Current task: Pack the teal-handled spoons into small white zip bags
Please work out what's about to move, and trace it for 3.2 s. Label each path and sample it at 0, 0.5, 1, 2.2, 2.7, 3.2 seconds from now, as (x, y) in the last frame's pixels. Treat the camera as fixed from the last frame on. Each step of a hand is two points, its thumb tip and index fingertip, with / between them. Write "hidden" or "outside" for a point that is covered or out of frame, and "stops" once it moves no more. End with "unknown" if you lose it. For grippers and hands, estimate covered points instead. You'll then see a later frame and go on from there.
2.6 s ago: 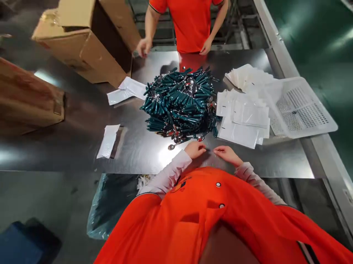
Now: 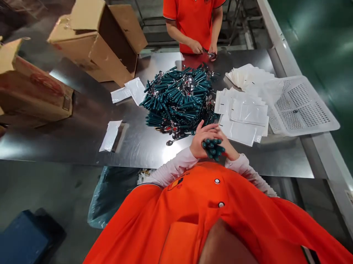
left hand: (222, 147)/(218, 143) (219, 153)/(214, 145) (215, 149)/(213, 144) (215, 148)/(212, 144) (212, 148)/(212, 144) (211, 148)/(207, 144)
right hand: (207, 143)/(208, 130) (208, 140)/(205, 146) (205, 137)/(205, 142) (203, 139)/(205, 142) (203, 138)/(205, 142) (207, 156)/(219, 130)

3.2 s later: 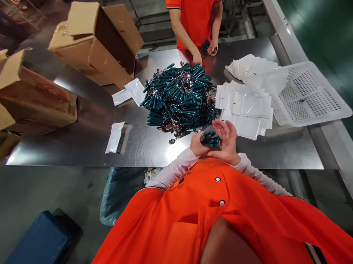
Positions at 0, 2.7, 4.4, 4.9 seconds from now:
bunch of teal-handled spoons: (210, 139) (200, 134) hidden hidden
left hand: (213, 144)/(209, 140) (202, 129)/(207, 113) unknown
right hand: (208, 152)/(219, 125) (194, 143)/(194, 137) unknown

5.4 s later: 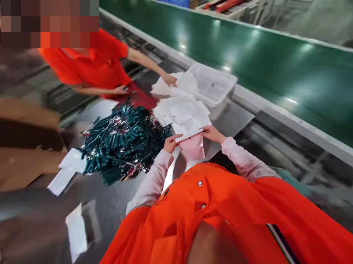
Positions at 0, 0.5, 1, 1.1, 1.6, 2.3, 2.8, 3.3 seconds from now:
small white zip bag: (192, 145) (190, 151) (159, 166) (148, 182) (72, 241) stops
bunch of teal-handled spoons: hidden hidden hidden hidden hidden hidden (119, 133) (76, 123)
left hand: (183, 138)/(183, 136) (175, 145)/(176, 144) (160, 182)/(155, 176) (144, 199)/(139, 193) (87, 245)/(83, 249) (152, 233)/(154, 238) (153, 230)/(158, 232) (137, 222)/(141, 222)
right hand: (198, 135)/(195, 135) (189, 138)/(190, 134) (149, 161)/(149, 157) (144, 168)/(144, 162) (115, 139)/(112, 140) (126, 131)/(120, 138) (127, 135)/(124, 137) (92, 138)/(89, 132)

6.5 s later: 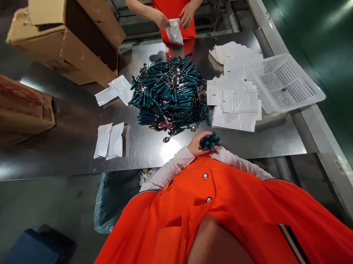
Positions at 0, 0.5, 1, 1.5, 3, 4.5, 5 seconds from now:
bunch of teal-handled spoons: (209, 142) (209, 141) (184, 128) (171, 128) (190, 144) (197, 138) (196, 142)
small white zip bag: hidden hidden hidden hidden (242, 100) (224, 136) (226, 139)
left hand: (215, 150)/(213, 137) (214, 150)/(213, 137) (200, 133)/(193, 132) (185, 129)/(180, 131) (189, 149)/(186, 139) (195, 143)/(196, 141) (196, 145)/(195, 141)

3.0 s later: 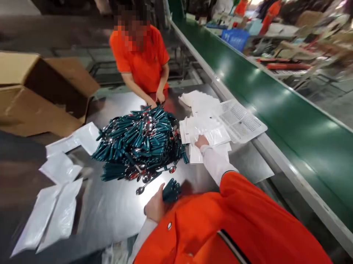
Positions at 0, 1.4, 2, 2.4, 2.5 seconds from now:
bunch of teal-handled spoons: (170, 191) (178, 182) (178, 187) (182, 183) (183, 183)
small white zip bag: (212, 136) (203, 176) (205, 180) stops
left hand: (169, 199)/(165, 185) (176, 188)/(177, 184) (177, 191)/(175, 187) (176, 185)/(177, 183) (177, 184)/(177, 183)
right hand: (197, 142)/(199, 137) (178, 175)/(177, 176) (179, 180)/(179, 177) (187, 181)/(185, 177) (188, 180)/(187, 176)

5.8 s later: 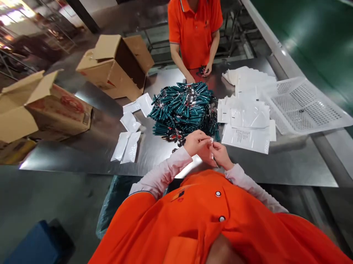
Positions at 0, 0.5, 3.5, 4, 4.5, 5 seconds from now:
small white zip bag: (206, 152) (209, 150) (134, 144) stops
left hand: (210, 139)/(210, 139) (207, 143)/(203, 141) unknown

